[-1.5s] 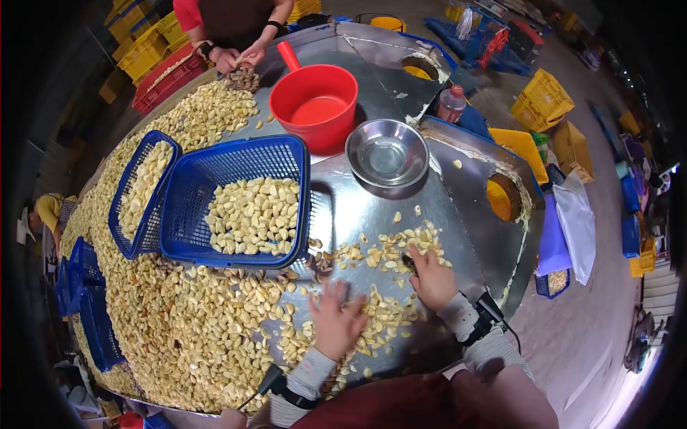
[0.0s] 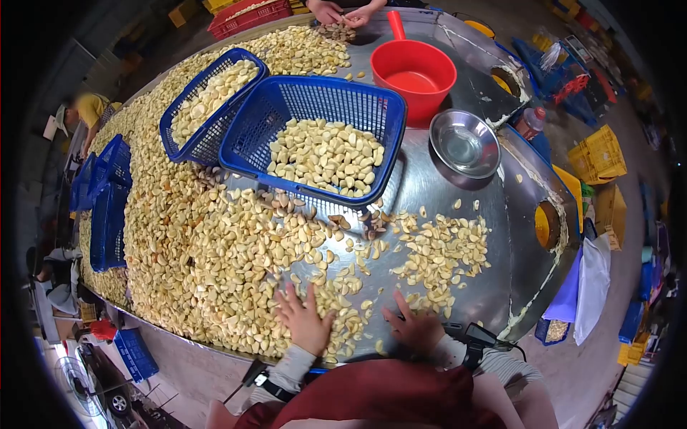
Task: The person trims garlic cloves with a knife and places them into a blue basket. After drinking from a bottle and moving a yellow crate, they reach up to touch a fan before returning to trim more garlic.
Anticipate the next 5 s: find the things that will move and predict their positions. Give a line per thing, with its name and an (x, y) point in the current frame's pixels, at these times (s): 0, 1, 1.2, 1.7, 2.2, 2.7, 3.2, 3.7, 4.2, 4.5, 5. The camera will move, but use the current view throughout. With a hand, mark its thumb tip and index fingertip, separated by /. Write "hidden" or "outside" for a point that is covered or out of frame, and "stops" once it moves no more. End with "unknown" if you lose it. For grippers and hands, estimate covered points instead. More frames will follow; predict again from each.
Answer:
small black-handled knife: (397, 316) (375, 296) (375, 294) (351, 306) (354, 289) (355, 300) (348, 307) (350, 307) (364, 307) (367, 312) (387, 302)
left hand: (335, 307)/(313, 284) (357, 284)/(371, 277) (358, 291)/(370, 284) (318, 259)/(315, 254) (336, 288)/(342, 275) (331, 289)/(335, 277) (332, 296)/(333, 283) (292, 195)/(278, 164) (310, 299)/(316, 291) (317, 327)/(322, 319) (352, 293)/(353, 281)
right hand: (400, 317)/(391, 299) (376, 308)/(378, 274) (379, 305)/(378, 277) (356, 314)/(349, 294) (352, 300)/(349, 270) (352, 312)/(345, 279) (348, 314)/(342, 282) (352, 322)/(346, 293) (352, 316)/(349, 291) (355, 318)/(351, 299) (370, 308)/(368, 290)

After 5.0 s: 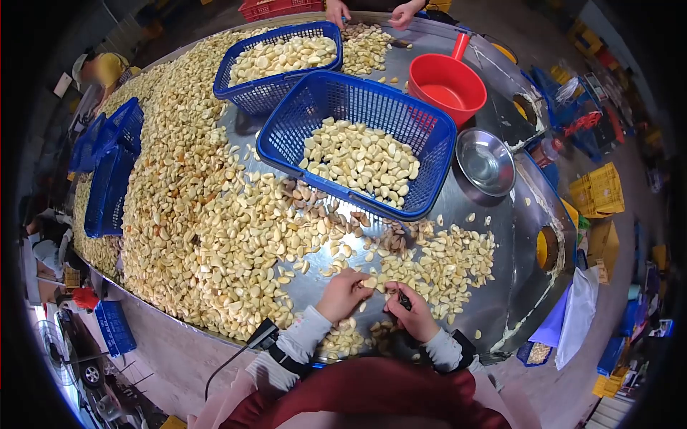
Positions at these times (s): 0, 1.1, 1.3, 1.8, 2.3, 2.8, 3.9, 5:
small black-handled knife: (404, 301) (370, 305) (376, 315) (388, 272) (390, 288) (358, 299) (426, 305) (451, 321)
peeled garlic clove: (369, 283) (348, 284) hidden hidden hidden hidden hidden hidden
left hand: (368, 290)/(369, 279) (344, 284)/(345, 275) (345, 195)/(340, 169) (324, 281)/(319, 257) (320, 242)/(318, 235) (347, 297)/(350, 270) (405, 282)/(407, 275) (401, 308)/(406, 303)
right hand: (387, 306)/(385, 288) (364, 296)/(355, 274) (362, 289)/(355, 268) (392, 291)/(388, 264) (385, 298)/(390, 267) (365, 309)/(358, 279) (426, 310)/(424, 288) (449, 304)/(439, 288)

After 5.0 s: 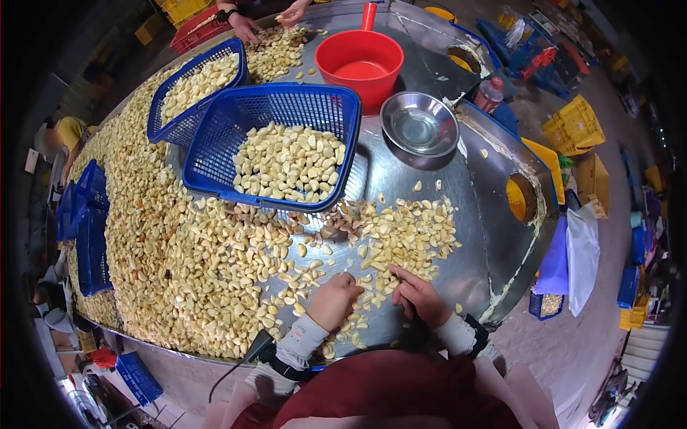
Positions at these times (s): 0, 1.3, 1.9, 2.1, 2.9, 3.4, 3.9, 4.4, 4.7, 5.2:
small black-handled knife: (409, 304) (406, 274) (401, 281) (395, 280) (415, 259) (405, 277) (409, 252) (401, 266) (430, 258) (448, 260)
peeled garlic clove: hidden hidden hidden hidden hidden (387, 272) (390, 252) (388, 256) (323, 190) hidden
left hand: (355, 298)/(359, 293) (295, 177)/(285, 165) (370, 257)/(376, 249) (373, 263)/(377, 253) (389, 238)/(389, 225) (393, 280)/(388, 271) (402, 255)/(404, 246) (387, 265)/(389, 252) (334, 203)/(332, 180) (404, 251)/(408, 244)
right hand: (400, 286)/(390, 270) (406, 276)/(395, 262) (394, 285)/(389, 256) (387, 285)/(392, 252) (415, 270)/(409, 248) (404, 283)/(398, 264) (409, 256)/(408, 242) (402, 281)/(407, 244) (420, 263)/(424, 238) (440, 273)/(442, 242)

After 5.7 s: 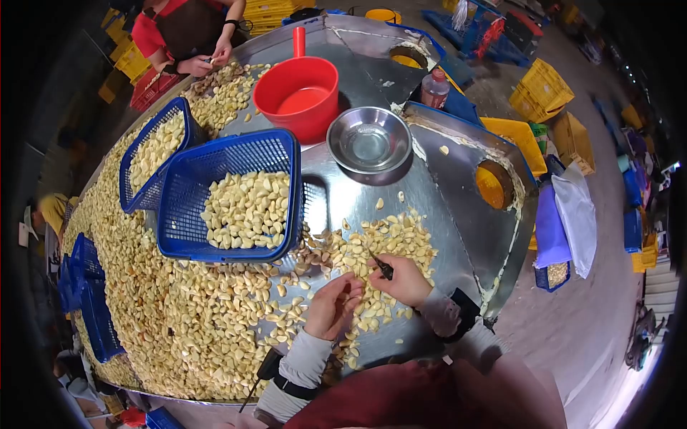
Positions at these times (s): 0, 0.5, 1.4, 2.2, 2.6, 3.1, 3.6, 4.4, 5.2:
small black-handled knife: (384, 269) (402, 293) (378, 303) (401, 320) (406, 305) (401, 326) (366, 321) (367, 316) (405, 304)
peeled garlic clove: hidden (374, 295) (334, 271) (371, 284) hidden hidden hidden hidden hidden
left hand: (345, 281)/(355, 276) (372, 307)/(369, 291) (331, 283)/(330, 263) (372, 289)/(370, 288) (331, 285)/(331, 275) (353, 316)/(354, 304) (349, 322)/(350, 305) (346, 312)/(348, 296) (361, 316)/(360, 309)
right hand: (379, 280)/(374, 268) (375, 296)/(379, 281) (375, 308)/(370, 268) (383, 297)/(371, 271) (401, 280)/(387, 269) (385, 303)/(372, 290) (368, 330)/(359, 294) (363, 326)/(354, 292) (396, 300)/(395, 278)

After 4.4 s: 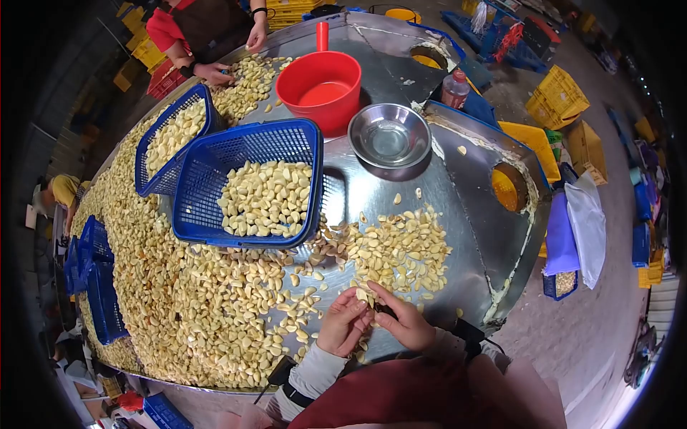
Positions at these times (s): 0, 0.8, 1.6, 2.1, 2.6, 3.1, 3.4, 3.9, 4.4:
small black-handled knife: (381, 308) (418, 299) (416, 311) (430, 311) (387, 310) (392, 311) (414, 322) (415, 318) (400, 294)
left hand: (360, 303)/(363, 287) (373, 309)/(374, 302) (355, 294)/(356, 283) (376, 303)/(378, 296) (373, 307)/(376, 296) (376, 306)/(377, 298) (378, 306)/(378, 298) (341, 283)/(339, 271) (281, 191)/(285, 185)
right hand: (376, 317)/(370, 283) (409, 294)/(410, 273) (406, 295)/(391, 282) (419, 284)/(410, 273) (392, 322)/(388, 285) (395, 319)/(388, 288) (399, 304)/(384, 286) (400, 295)/(389, 279) (384, 307)/(379, 279)

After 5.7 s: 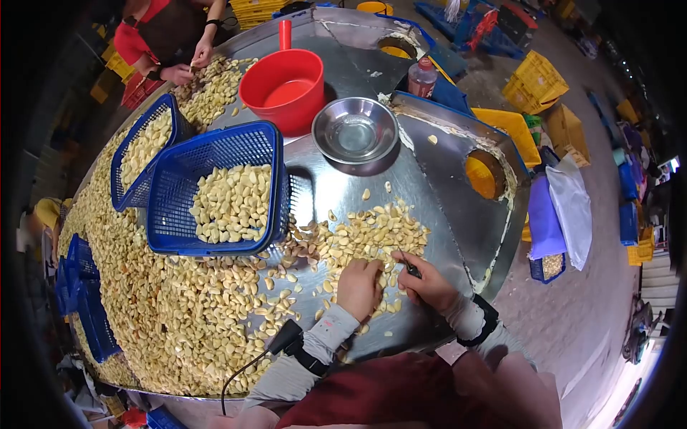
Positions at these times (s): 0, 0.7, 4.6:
small black-handled knife: (412, 269) (419, 309) hidden
left hand: (376, 279)/(376, 274) (386, 310)/(390, 301) unknown
right hand: (401, 275)/(393, 255) (413, 288)/(397, 275) unknown

